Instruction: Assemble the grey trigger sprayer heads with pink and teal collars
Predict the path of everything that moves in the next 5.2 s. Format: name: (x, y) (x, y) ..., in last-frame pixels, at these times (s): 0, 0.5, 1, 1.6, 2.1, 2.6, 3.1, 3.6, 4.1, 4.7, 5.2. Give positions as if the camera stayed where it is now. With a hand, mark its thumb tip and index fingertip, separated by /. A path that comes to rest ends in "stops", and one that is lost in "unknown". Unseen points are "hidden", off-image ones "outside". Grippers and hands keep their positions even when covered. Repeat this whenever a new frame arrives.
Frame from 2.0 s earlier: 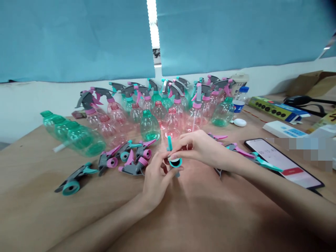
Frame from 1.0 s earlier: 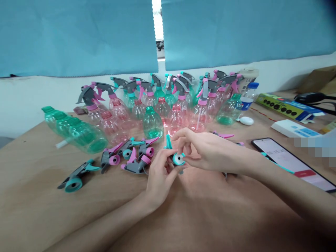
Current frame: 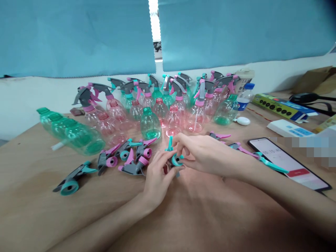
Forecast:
grey sprayer head with teal collar: (175, 158) (173, 157) (176, 158) (198, 153) (217, 143) stops
grey sprayer head with pink collar: (134, 167) (134, 167) (134, 167) (134, 167) (134, 167) (134, 167) (143, 174) (182, 166) (182, 159) stops
white round gasket insert: (176, 161) (178, 161) (179, 161) (203, 156) hidden hidden hidden hidden hidden hidden hidden
white round gasket insert: hidden hidden hidden hidden hidden hidden hidden (184, 168) (183, 160) (182, 160) (185, 162)
left hand: (180, 165)/(180, 153) (177, 164)/(178, 152) (183, 167)/(183, 153) (203, 161)/(206, 149) (209, 159)/(215, 154) (135, 162)/(135, 164) (147, 176)/(143, 173) (185, 173)/(183, 167) (187, 166)/(186, 158) (185, 165)/(185, 158) (183, 167)/(187, 160)
right hand: (185, 158)/(178, 152) (183, 157)/(178, 156) (192, 155)/(186, 144) (237, 162)/(225, 159) (258, 181)/(245, 181) (186, 180)/(184, 185) (169, 173)/(168, 173) (199, 161)/(196, 160) (188, 170)/(184, 158) (189, 172)/(184, 158) (189, 174)/(184, 160)

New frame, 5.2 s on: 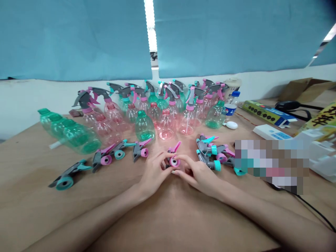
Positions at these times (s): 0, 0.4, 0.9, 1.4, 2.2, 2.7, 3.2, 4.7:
grey sprayer head with teal collar: (205, 146) (205, 146) (205, 146) (205, 146) (205, 146) (193, 150) (188, 147) (190, 144)
right hand: (176, 173)/(173, 160) (176, 176)/(176, 163) (179, 176)/(175, 159) (180, 175)/(174, 160) (179, 176)/(178, 160) (190, 164)/(193, 147) (184, 160)/(187, 142) (178, 161)/(176, 163)

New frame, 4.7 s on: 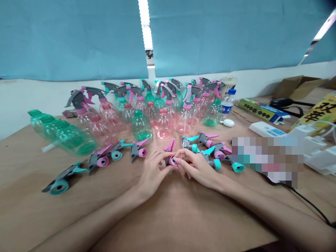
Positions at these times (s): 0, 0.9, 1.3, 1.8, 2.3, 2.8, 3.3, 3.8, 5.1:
right hand: (176, 160)/(175, 162) (181, 159)/(181, 162) (176, 165)/(178, 166) (180, 160)/(180, 155) (179, 160)/(179, 164) (182, 164)/(181, 162) (181, 164)/(179, 161) (181, 165)/(176, 161) (176, 162)/(175, 162)

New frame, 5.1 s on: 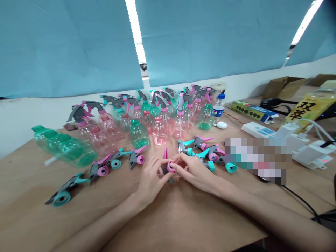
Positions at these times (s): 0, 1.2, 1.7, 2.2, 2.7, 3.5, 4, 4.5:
grey sprayer head with pink collar: (169, 167) (228, 157) (231, 188) (222, 184) (217, 179) stops
grey sprayer head with pink collar: (136, 157) (136, 157) (136, 157) (136, 157) (136, 160) (155, 180) (156, 178) (158, 179)
left hand: (173, 171)/(172, 165) (172, 169)/(174, 168) (189, 173)/(190, 173) (178, 176)/(178, 177) (141, 166)/(143, 155) (162, 183)/(159, 175) (163, 182)/(162, 175) (162, 182)/(165, 168)
right hand: (172, 167)/(171, 167) (227, 160)/(224, 153) (221, 196)/(225, 188) (220, 189)/(218, 178) unknown

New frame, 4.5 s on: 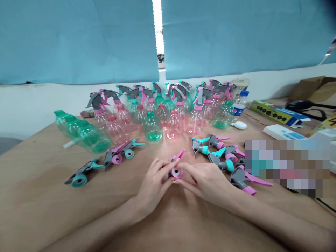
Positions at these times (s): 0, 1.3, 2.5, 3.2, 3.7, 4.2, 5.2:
white round gasket insert: (176, 172) (177, 173) hidden (186, 167) (188, 163) (185, 165) (176, 175)
left hand: (176, 176)/(181, 162) (175, 176)/(179, 169) (178, 176)/(179, 169) (177, 177)/(177, 165) (177, 177)/(177, 167) (177, 178)/(179, 167) (178, 178)/(183, 167)
right hand: (178, 181)/(177, 170) (179, 183)/(174, 172) (180, 176)/(183, 178) (185, 166)/(193, 173) (184, 167)/(187, 165) (185, 166)/(179, 170) (184, 178)/(181, 178)

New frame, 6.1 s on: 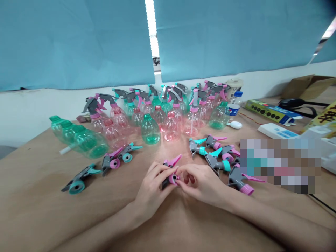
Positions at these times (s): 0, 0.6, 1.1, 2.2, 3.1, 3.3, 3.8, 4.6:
grey sprayer head with pink collar: (172, 177) (172, 178) (168, 171) (210, 161) (228, 152) stops
grey sprayer head with teal collar: (127, 153) (127, 153) (127, 153) (127, 153) (127, 153) (127, 153) (129, 151) (158, 169)
white round gasket insert: (174, 178) (175, 179) (171, 172) (214, 163) hidden hidden hidden hidden
left hand: (176, 180)/(179, 170) (176, 181)/(179, 172) (172, 177)/(173, 168) (215, 165)/(219, 157) (223, 151)/(229, 138) (204, 148)/(207, 141) (138, 159)/(144, 154) (159, 177)/(161, 171)
right hand: (180, 182)/(177, 180) (178, 183)/(175, 179) (193, 146)/(197, 137) (217, 158)/(215, 148) (238, 151)/(232, 148) (240, 149)/(232, 147) (195, 165)/(189, 164) (174, 181)/(171, 172)

